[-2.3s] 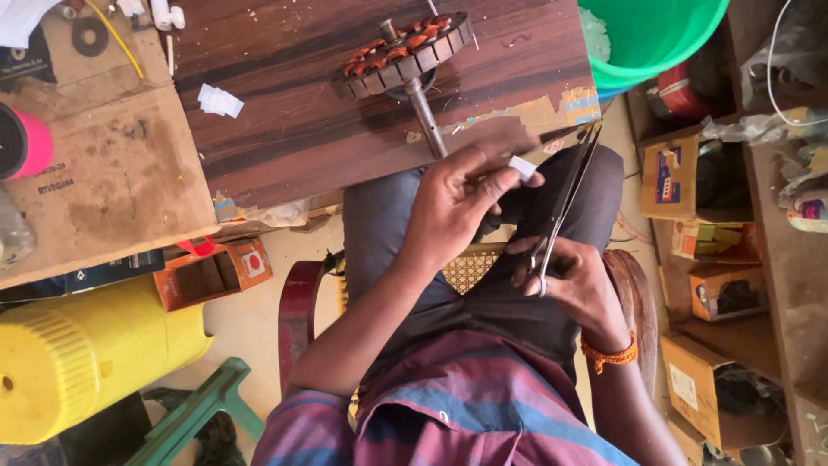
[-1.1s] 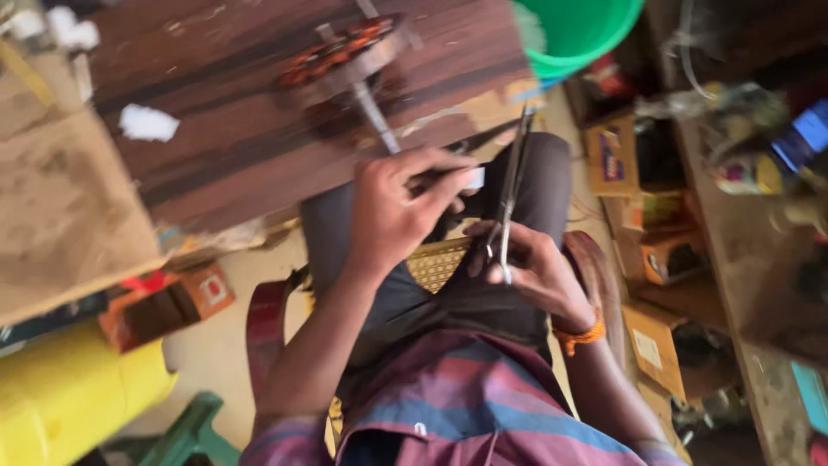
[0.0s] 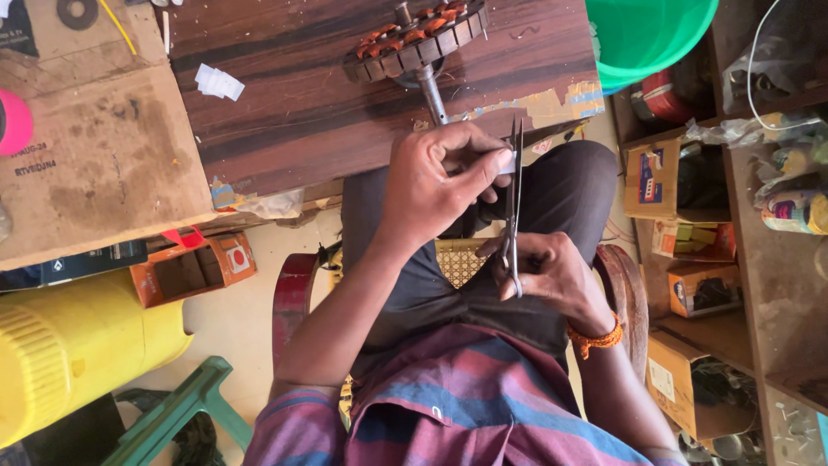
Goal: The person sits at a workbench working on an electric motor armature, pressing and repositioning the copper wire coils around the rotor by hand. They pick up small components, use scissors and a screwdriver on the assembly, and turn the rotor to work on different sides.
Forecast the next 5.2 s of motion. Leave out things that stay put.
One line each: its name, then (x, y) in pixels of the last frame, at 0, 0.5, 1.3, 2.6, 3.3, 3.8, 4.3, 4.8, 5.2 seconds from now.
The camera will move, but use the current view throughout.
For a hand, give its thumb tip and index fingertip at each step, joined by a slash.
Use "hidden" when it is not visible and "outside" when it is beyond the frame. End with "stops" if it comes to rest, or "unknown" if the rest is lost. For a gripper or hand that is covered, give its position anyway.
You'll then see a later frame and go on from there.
metal scissors: (514, 214) (639, 82) (509, 26) stops
small white insulation paper piece: (507, 162) (489, 150) (457, 156) (449, 163) (463, 163) (455, 175) (457, 178) (474, 162) (448, 172)
left hand: (503, 155)/(507, 155) (476, 154)/(483, 136) (449, 166)/(450, 160) (446, 167)/(444, 152) (459, 172)/(454, 159) (451, 184)/(441, 181) (456, 186)/(446, 172) (466, 169)/(459, 158) (442, 181)/(438, 170)
right hand: (491, 295)/(489, 261) (592, 172)/(592, 123) (462, 168)/(463, 149) (459, 170)/(465, 161) (470, 170)/(480, 163) (465, 183)/(475, 170) (467, 174)/(470, 164) (481, 153)/(494, 140) (456, 175)/(467, 169)

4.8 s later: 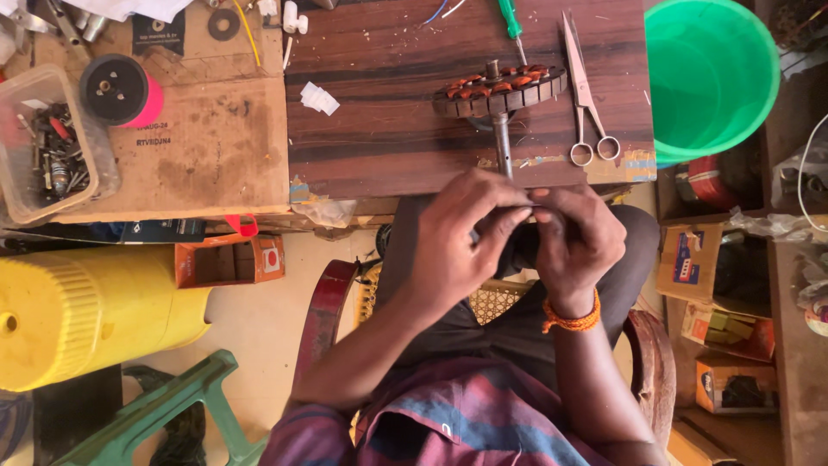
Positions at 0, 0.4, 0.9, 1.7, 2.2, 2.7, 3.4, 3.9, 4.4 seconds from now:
motor armature with copper coils and shaft: (499, 93) (499, 93) (499, 93) (499, 93) (499, 93) (499, 93) (513, 81) (507, 78) (503, 72)
small white insulation paper piece: (532, 207) (505, 212) (508, 228) (503, 224) (510, 246) (546, 196) (611, 142) (535, 81) (531, 75)
left hand: (526, 211)/(522, 200) (499, 219)/(497, 208) (499, 231)/(497, 227) (490, 233)/(495, 218) (504, 254)/(504, 233) (522, 206)/(520, 167) (506, 103)/outside (508, 98)/(526, 25) (511, 89)/(520, 46)
right hand: (538, 201)/(552, 191) (510, 217)/(524, 212) (508, 228)/(523, 225) (505, 230)/(520, 217) (516, 239)/(514, 240) (558, 196)/(555, 184) (617, 136)/(629, 138) (550, 83)/(556, 72) (550, 82)/(548, 76)

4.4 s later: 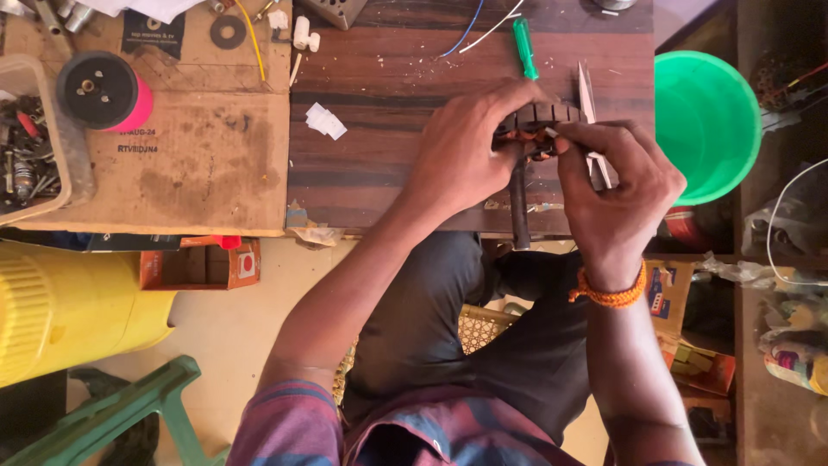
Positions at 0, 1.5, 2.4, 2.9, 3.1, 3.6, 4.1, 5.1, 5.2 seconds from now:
motor armature with copper coils and shaft: (524, 127) (544, 131) (547, 131) (536, 181) (528, 197) (516, 198) (515, 193) stops
left hand: (527, 141)/(542, 102) (535, 153)/(532, 129) (538, 156)/(539, 128) (526, 207)/(541, 156) (527, 222)/(526, 172) (513, 237)/(513, 197) (517, 238)/(512, 197) (521, 216)/(526, 191) (520, 215)/(531, 191)
right hand: (569, 141)/(569, 137) (583, 149)/(568, 143) (578, 167)/(553, 145) (523, 201)/(560, 144) (523, 215)/(557, 161) (547, 229)/(547, 191) (553, 229)/(551, 187) (547, 212)/(554, 168) (551, 215)/(557, 171)

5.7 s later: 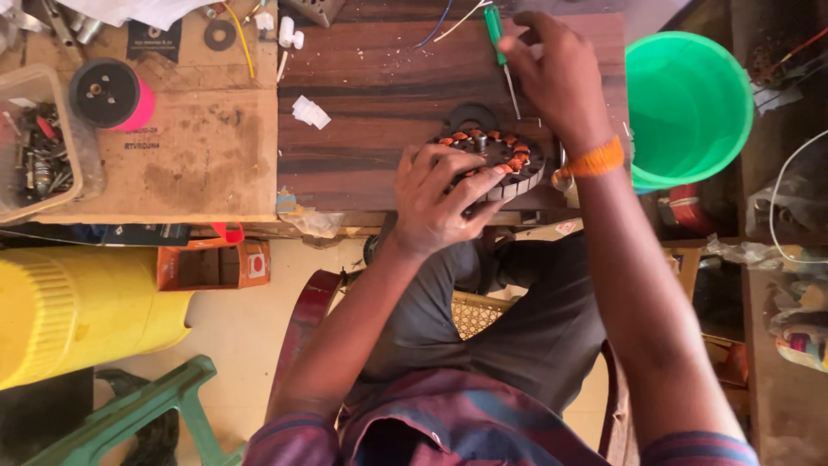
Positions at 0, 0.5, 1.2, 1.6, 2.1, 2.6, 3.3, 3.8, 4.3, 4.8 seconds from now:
motor armature with copper coils and shaft: (489, 166) (488, 163) (490, 163) (489, 163) (492, 160) (488, 153) (478, 127) (472, 129) (473, 130) (483, 134)
green-handled screwdriver: (501, 57) (589, 15) (616, 184) (590, 192) (571, 195) (581, 184) (702, 204) (581, 197) (530, 169) (531, 179)
left hand: (502, 193)/(501, 171) (509, 192)/(495, 167) (507, 197)/(496, 164) (506, 192)/(495, 164) (512, 192)/(496, 160) (474, 175)/(494, 127) (469, 142)/(513, 103) (463, 169)/(490, 104) (477, 163)/(490, 108) (479, 164)/(494, 118)
right hand: (501, 38)/(517, 9) (581, 31)/outside (612, 183)/(650, 175) (562, 200)/(603, 172) (537, 194)/(553, 168) (554, 185)/(569, 167) (712, 216)/(706, 204) (569, 196)/(583, 178) (506, 165)/(523, 151) (509, 170)/(513, 158)

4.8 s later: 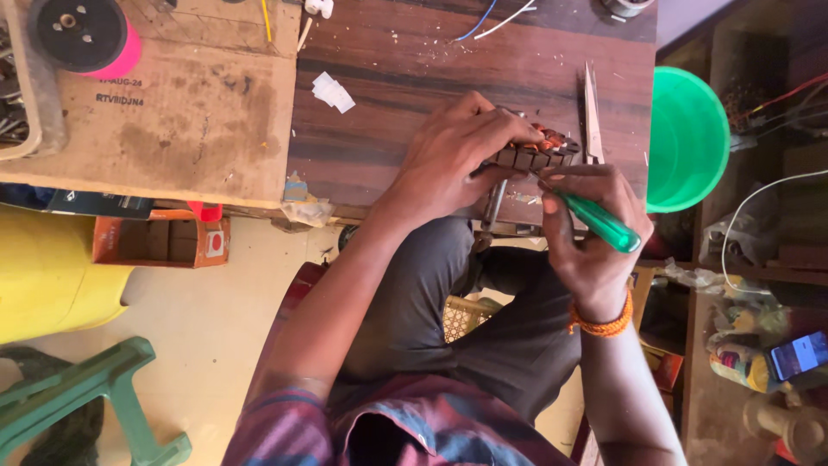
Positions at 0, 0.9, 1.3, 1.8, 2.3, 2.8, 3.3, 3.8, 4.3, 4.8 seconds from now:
motor armature with copper coils and shaft: (517, 148) (520, 152) (520, 151) (519, 150) (518, 150) (518, 152) (519, 155) (516, 160) (511, 164) (511, 149)
green-handled screwdriver: (572, 203) (648, 230) (629, 218) (584, 241) (610, 228) (589, 235) (625, 100) (609, 83) (590, 62) (566, 36)
left hand: (505, 177)/(534, 134) (504, 178)/(546, 135) (497, 173)/(553, 135) (492, 164)/(548, 137) (497, 166)/(549, 138) (499, 168)/(549, 139) (512, 194)/(539, 101) (499, 186)/(518, 140) (491, 188)/(529, 139) (502, 165)/(520, 125)
right hand: (546, 190)/(557, 180) (638, 226)/(649, 210) (602, 213)/(619, 198) (563, 234)/(581, 223) (582, 221)/(597, 208) (563, 220)/(585, 213) (614, 102)/(623, 97) (537, 189)/(539, 129) (521, 191)/(533, 135) (512, 166)/(536, 121)

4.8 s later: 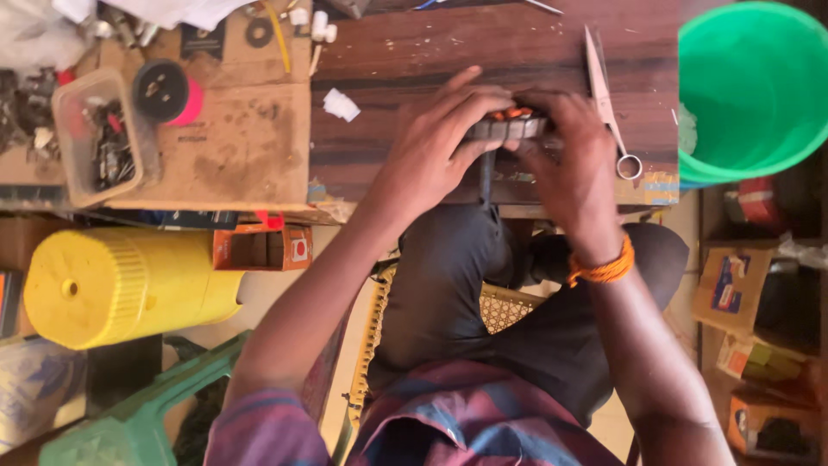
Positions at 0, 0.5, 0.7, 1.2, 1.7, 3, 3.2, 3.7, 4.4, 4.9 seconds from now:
metal scissors: (603, 104) (603, 104) (603, 104) (603, 104) (606, 132) (534, 281) (532, 279) (713, 166) (614, 118) (614, 118)
motor armature with copper coils and shaft: (498, 126) (514, 107) (502, 104) (499, 114) stops
small white insulation paper piece: hidden hidden hidden (353, 120) hidden (512, 237) (508, 237) (505, 233) (520, 247) (523, 252)
left hand: (498, 143)/(505, 100) (519, 132)/(521, 72) (477, 143)/(451, 71) (369, 169)/(360, 137) (361, 199)/(356, 195) (509, 229)/(512, 228) (506, 228)/(510, 228) (496, 233)/(504, 223) (510, 248)/(507, 240) (514, 257)/(517, 252)
right hand: (510, 143)/(523, 93) (535, 116)/(541, 70) (535, 123)/(549, 75) (666, 142)/(663, 135) (618, 187)/(640, 165) (530, 359)/(522, 316) (531, 356)/(524, 321) (694, 234)/(712, 174) (525, 257)/(529, 238) (530, 257)/(535, 257)

